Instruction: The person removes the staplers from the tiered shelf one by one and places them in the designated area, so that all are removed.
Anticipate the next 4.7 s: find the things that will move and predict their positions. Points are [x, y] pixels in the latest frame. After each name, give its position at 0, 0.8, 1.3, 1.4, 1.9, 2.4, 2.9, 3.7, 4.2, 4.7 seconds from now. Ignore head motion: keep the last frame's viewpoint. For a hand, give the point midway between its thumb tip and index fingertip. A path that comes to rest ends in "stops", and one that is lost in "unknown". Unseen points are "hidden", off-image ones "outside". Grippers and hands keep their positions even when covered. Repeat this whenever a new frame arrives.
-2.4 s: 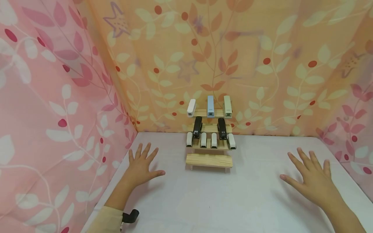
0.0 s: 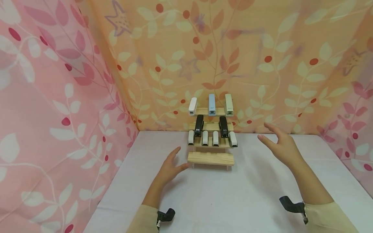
pale green stapler: [229, 104] [229, 104] [229, 104] [229, 104] [229, 103] [229, 103] [229, 104] [235, 104] [246, 111] [253, 124]
left hand: [183, 156] [188, 157] [190, 157] stops
right hand: [263, 129] [247, 113] [236, 110] [234, 110] [228, 109] [226, 109] [230, 111] [241, 107] [252, 116] [262, 131]

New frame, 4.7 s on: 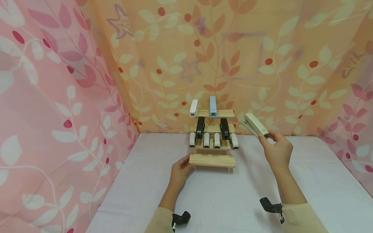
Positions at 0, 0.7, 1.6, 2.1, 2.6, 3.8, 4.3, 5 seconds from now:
pale green stapler: [255, 126] [259, 139] [259, 147] [257, 150] [255, 151] [254, 155] stops
right hand: [263, 132] [267, 146] [265, 152] [262, 155] [258, 161] [261, 154] [247, 145] [224, 116]

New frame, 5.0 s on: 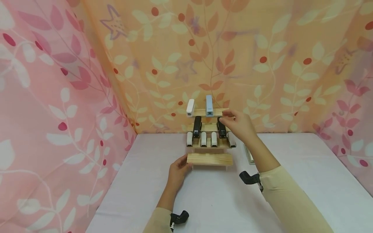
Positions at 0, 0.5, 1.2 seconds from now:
right hand: [221, 115] [213, 109] [207, 110]

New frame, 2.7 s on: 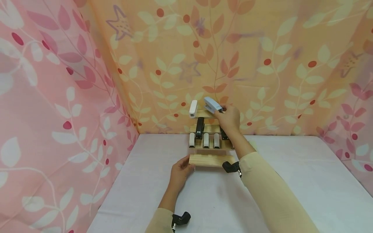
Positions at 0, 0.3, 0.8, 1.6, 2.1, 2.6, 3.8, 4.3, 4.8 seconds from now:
light blue stapler: [213, 106] [215, 106] [220, 109] [244, 122] [262, 132] [267, 137] [276, 146] [275, 150] [272, 152]
right hand: [217, 108] [220, 109] [227, 113] [251, 129] [270, 139] [274, 144] [282, 152] [280, 154] [276, 156]

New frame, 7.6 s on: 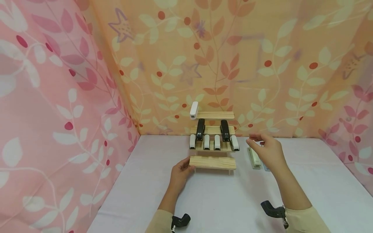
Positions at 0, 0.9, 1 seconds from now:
right hand: [249, 137] [212, 118] [209, 116]

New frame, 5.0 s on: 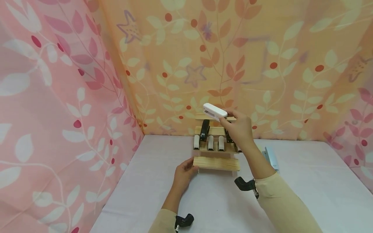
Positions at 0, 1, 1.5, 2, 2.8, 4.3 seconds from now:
white stapler: [215, 112] [250, 128] [273, 139] [285, 142] [293, 149] [285, 159]
right hand: [221, 115] [259, 132] [284, 145] [296, 148] [302, 154] [291, 166]

